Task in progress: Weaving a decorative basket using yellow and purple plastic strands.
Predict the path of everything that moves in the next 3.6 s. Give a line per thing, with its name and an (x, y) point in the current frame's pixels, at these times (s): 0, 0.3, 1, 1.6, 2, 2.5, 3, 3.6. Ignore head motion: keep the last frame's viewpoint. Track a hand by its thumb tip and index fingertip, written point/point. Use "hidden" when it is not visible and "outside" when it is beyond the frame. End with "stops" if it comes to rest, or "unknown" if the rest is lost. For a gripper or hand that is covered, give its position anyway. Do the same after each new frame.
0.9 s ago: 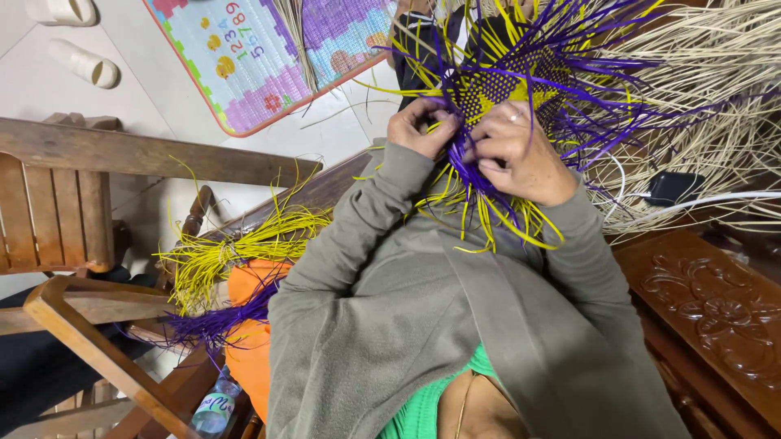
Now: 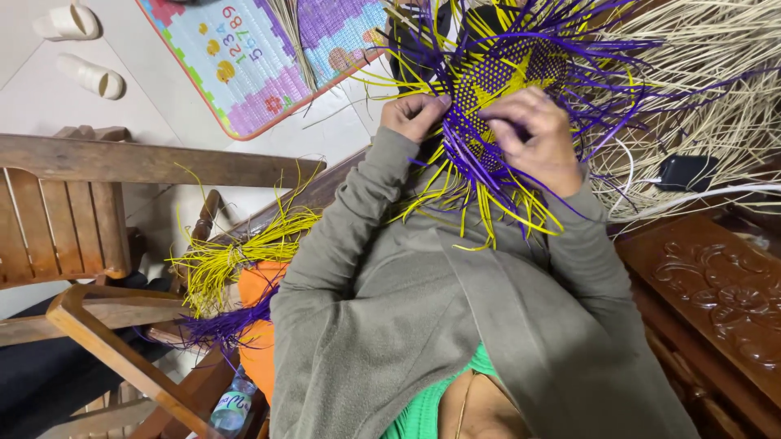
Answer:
yellow and purple woven basket: (500, 88) (502, 89) (506, 89) (496, 95) (491, 116) (505, 103) (507, 105) (502, 124)
left hand: (444, 101)/(445, 116) (442, 102)/(445, 115) (460, 111)/(445, 117) (440, 81)/(433, 99) (442, 110)/(440, 120) (480, 97)/(479, 93) (336, 168)/(334, 164) (272, 255)/(267, 267)
right hand: (495, 120)/(488, 113) (487, 131)/(481, 123) (456, 179)/(481, 133) (528, 186)/(529, 163) (508, 227)/(521, 195) (458, 166)/(476, 157) (470, 150)/(488, 150) (506, 141)/(516, 135)

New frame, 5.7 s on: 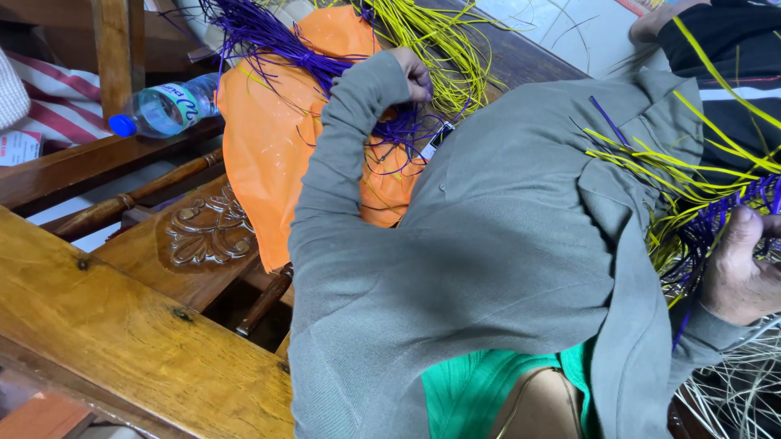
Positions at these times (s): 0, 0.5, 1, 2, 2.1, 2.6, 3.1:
yellow and purple woven basket: hidden (745, 220) outside outside outside outside outside
bundle of purple strands: (320, 63) (322, 60) (330, 34) (359, 79) (356, 81) (386, 99) (397, 89)
left hand: (439, 88)/(422, 80) (437, 91)/(402, 77) (396, 120)/(383, 115) (412, 93)/(403, 105) (411, 93)/(396, 104) (445, 109)/(429, 122) (479, 104)/(481, 117)

